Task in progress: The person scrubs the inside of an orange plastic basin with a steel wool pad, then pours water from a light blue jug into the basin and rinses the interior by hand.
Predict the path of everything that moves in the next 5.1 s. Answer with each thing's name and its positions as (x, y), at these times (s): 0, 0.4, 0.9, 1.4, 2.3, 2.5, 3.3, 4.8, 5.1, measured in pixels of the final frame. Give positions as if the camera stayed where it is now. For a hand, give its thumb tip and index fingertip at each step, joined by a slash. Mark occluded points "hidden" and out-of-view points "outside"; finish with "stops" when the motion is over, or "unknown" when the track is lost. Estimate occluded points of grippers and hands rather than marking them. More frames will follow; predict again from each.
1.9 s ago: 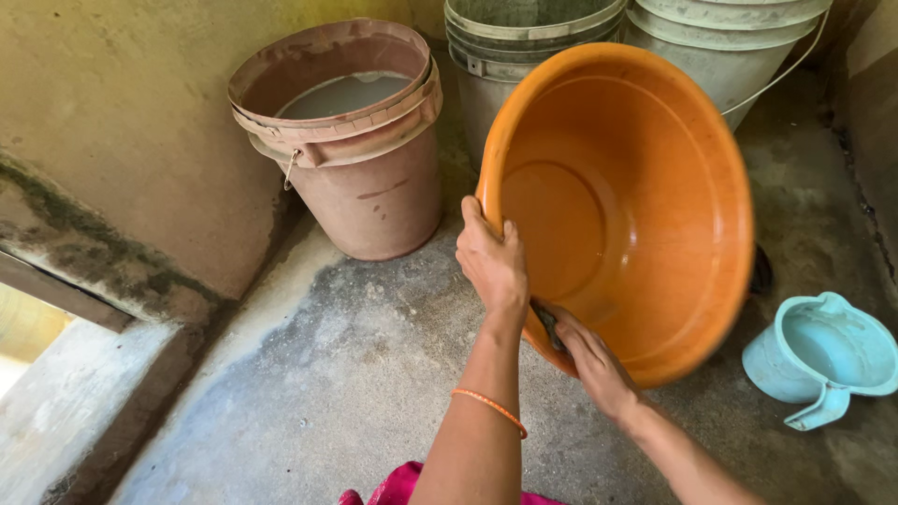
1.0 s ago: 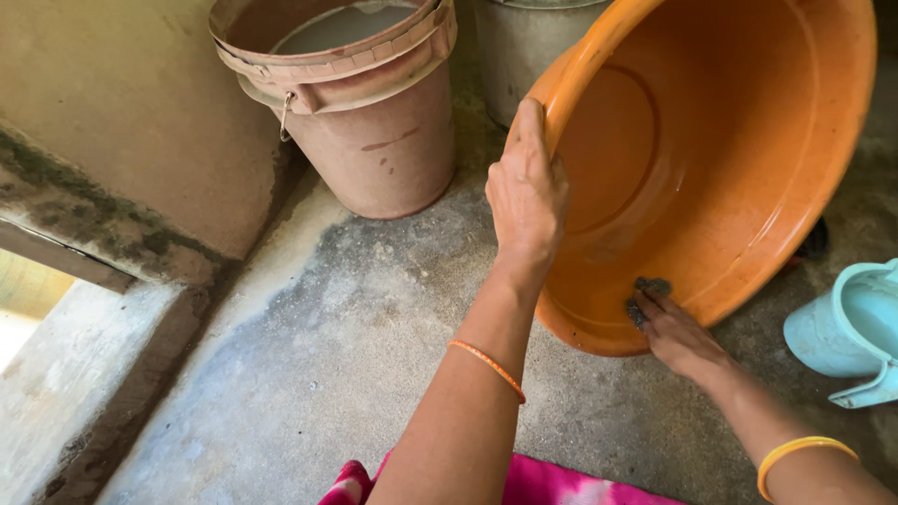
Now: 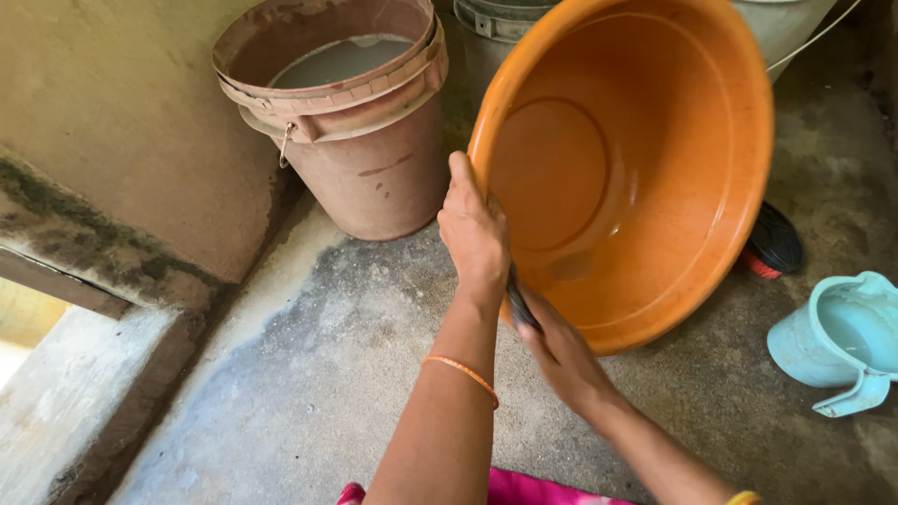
orange plastic basin: (620, 168) (600, 165) (588, 170) (640, 181) (655, 188) (655, 186) (664, 190) stops
steel wool pad: (521, 303) (538, 311) (597, 306) (595, 265) (619, 289) (576, 277) (615, 296) (693, 305) (571, 283)
left hand: (478, 193)/(467, 171) (468, 195)/(452, 175) (482, 187)/(449, 174) (533, 170)/(509, 172) (521, 234)/(485, 210) (523, 251)/(520, 210) (536, 261)/(523, 216) (526, 247)/(518, 201) (524, 249)/(516, 200)
right hand: (526, 327)/(524, 290) (553, 339)/(543, 291) (590, 349)/(596, 304) (607, 295)/(602, 240) (645, 340)/(606, 303) (583, 302)/(569, 259) (616, 331)/(591, 293) (694, 322)/(678, 275) (599, 305)/(585, 263)

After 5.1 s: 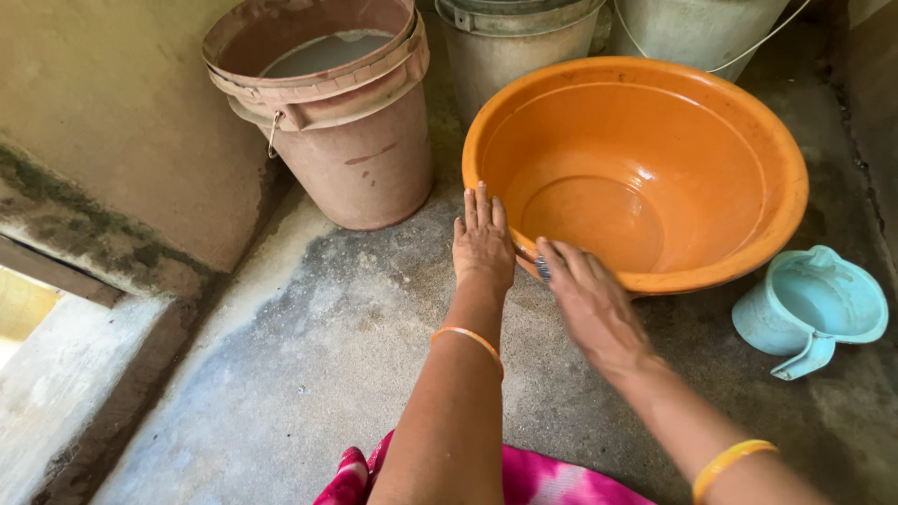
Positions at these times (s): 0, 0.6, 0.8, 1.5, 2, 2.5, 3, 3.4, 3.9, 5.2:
orange plastic basin: (634, 177) (624, 176) (623, 181) (623, 179) (632, 179) (624, 177) (610, 178) (610, 180) (632, 184) (609, 180)
steel wool pad: (544, 267) (615, 281) (548, 279) (630, 283) (613, 290) (595, 281) (592, 284) (666, 282) (611, 315) (595, 291)
left hand: (501, 238)/(493, 190) (520, 236)/(518, 210) (523, 233)/(504, 210) (518, 235)/(490, 207) (515, 235)/(489, 202) (516, 229)/(490, 201) (524, 226)/(488, 198) (512, 240)/(485, 210) (502, 232)/(483, 205) (508, 231)/(484, 204)
right hand: (571, 287)/(557, 247) (618, 305)/(605, 261) (579, 298)/(555, 251) (628, 295)/(625, 262) (615, 305)/(609, 264) (596, 297)/(599, 258) (593, 306)/(591, 262) (666, 305)/(661, 250) (619, 322)/(600, 277) (612, 307)/(591, 260)

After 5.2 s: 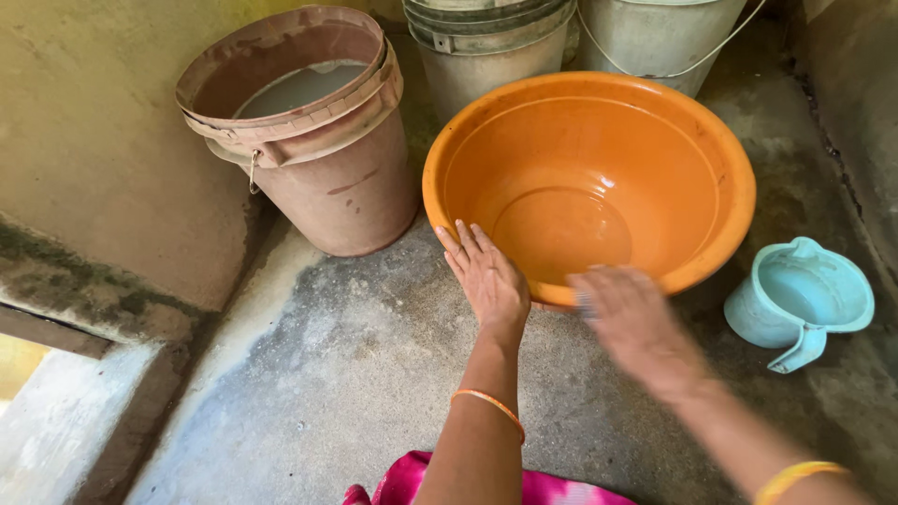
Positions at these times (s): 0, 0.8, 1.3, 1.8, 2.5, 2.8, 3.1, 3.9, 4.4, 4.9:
orange plastic basin: (588, 191) (577, 194) (583, 193) (555, 192) (572, 195) (573, 197) (570, 193) (584, 193) (588, 190) (612, 188)
steel wool pad: (585, 302) (675, 267) (587, 303) (575, 293) (525, 312) (657, 284) (588, 293) hidden hidden hidden
left hand: (494, 249)/(468, 223) (495, 257)/(476, 229) (494, 254)/(473, 223) (494, 266)/(471, 234) (481, 273)/(461, 231) (480, 260)/(468, 223) (510, 272)/(478, 232) (507, 265)/(447, 232) (470, 202)/(443, 128) (486, 198)/(461, 129)
right hand: (603, 316)/(578, 271) (680, 295)/(667, 246) (613, 310)/(582, 274) (585, 306)/(580, 268) (563, 330)/(532, 289) (660, 307)/(642, 262) (606, 311)/(592, 277) (567, 296)/(536, 255) (546, 304)/(553, 290) (532, 300)/(512, 286)

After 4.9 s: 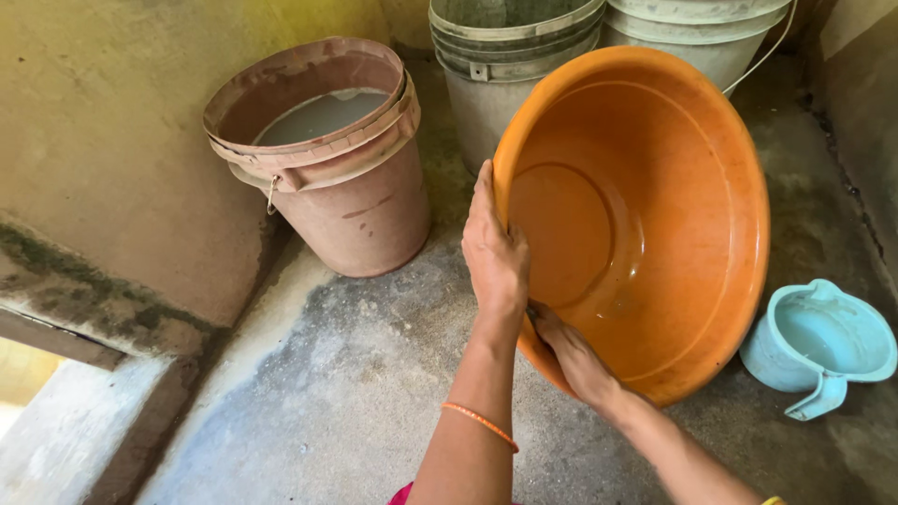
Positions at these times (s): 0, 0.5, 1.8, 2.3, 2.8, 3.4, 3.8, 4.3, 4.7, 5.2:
orange plastic basin: (631, 227) (634, 228) (594, 256) (588, 262) (585, 255) (587, 251) (606, 259) (610, 263) (603, 256) (604, 241)
light blue plastic jug: (818, 342) (818, 342) (818, 342) (818, 342) (822, 337) (668, 223) (511, 287) (591, 220) (505, 259) (558, 264)
left hand: (503, 232)/(481, 164) (502, 233)/(483, 162) (673, 293)/(661, 240) (702, 328)/(694, 283) (692, 318)/(690, 279) (541, 256)/(531, 224) (455, 276)/(447, 235) (450, 263)/(439, 229) (466, 298)/(423, 264) (463, 260)/(412, 236)
right hand: (546, 332)/(525, 316) (548, 331)/(530, 316) (798, 342)/(796, 289) (780, 369)/(832, 336) (812, 341)/(847, 338) (686, 238)/(714, 214) (529, 307)/(522, 272) (614, 230)/(632, 207) (557, 295)/(551, 262) (619, 304)/(622, 283)

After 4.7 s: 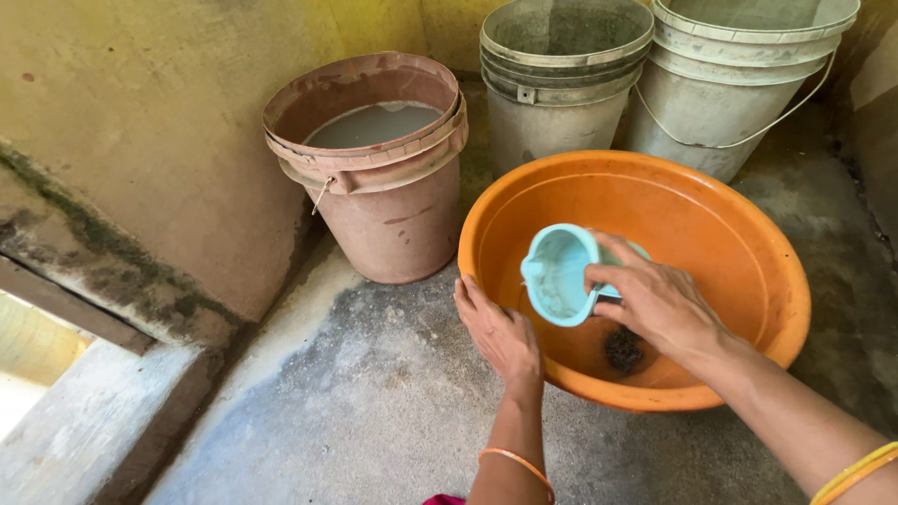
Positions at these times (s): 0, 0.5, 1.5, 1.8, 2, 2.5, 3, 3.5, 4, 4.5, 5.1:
orange plastic basin: (634, 281) (633, 266) (622, 249) (635, 246) (638, 245) (626, 253) stops
light blue plastic jug: (578, 275) (627, 278) (670, 265) (643, 263) (626, 264) (506, 117) (392, 73) (367, 138) (386, 154) (377, 150) (369, 105)
left hand: (501, 310)/(461, 274) (497, 273)/(449, 246) (589, 312)/(511, 315) (556, 303)/(494, 275) (526, 271)/(492, 232) (423, 144)/(409, 99) (327, 123)/(302, 81) (333, 141)/(306, 105) (332, 143)/(307, 106) (331, 140)/(306, 107) (326, 141)/(298, 102)
right hand: (598, 315)/(593, 282) (658, 328)/(662, 308) (715, 313)/(714, 290) (673, 312)/(681, 288) (638, 287)/(649, 267) (527, 152)/(543, 129) (414, 112)/(411, 90) (392, 130)/(371, 128) (409, 157)/(385, 165) (381, 145)/(389, 141) (384, 97)/(391, 89)

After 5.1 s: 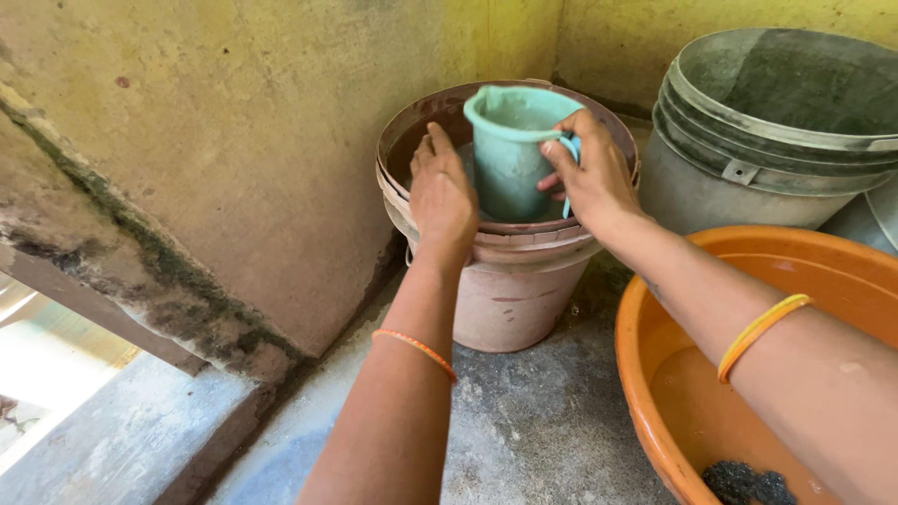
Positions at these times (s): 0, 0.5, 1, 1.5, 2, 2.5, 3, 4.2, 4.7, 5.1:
orange plastic basin: (783, 379) (783, 379) (783, 379) (842, 400) (841, 390) (840, 387) (829, 377) (881, 380) (879, 377) (845, 378)
light blue plastic jug: (522, 151) (682, 120) (872, 353) (814, 412) (860, 440) outside outside outside outside outside
left hand: (451, 176)/(428, 125) (514, 173)/(497, 115) (665, 316)/(654, 257) (642, 367)/(641, 316) (676, 407)/(648, 339) (698, 429)/(654, 353) (743, 467)/(649, 408) (847, 498)/(725, 446) (822, 469)/(698, 429) (712, 409)/(625, 373)
right hand: (545, 146)/(554, 136) (725, 126)/(739, 113) outside (846, 415)/(853, 405) outside outside outside outside outside outside

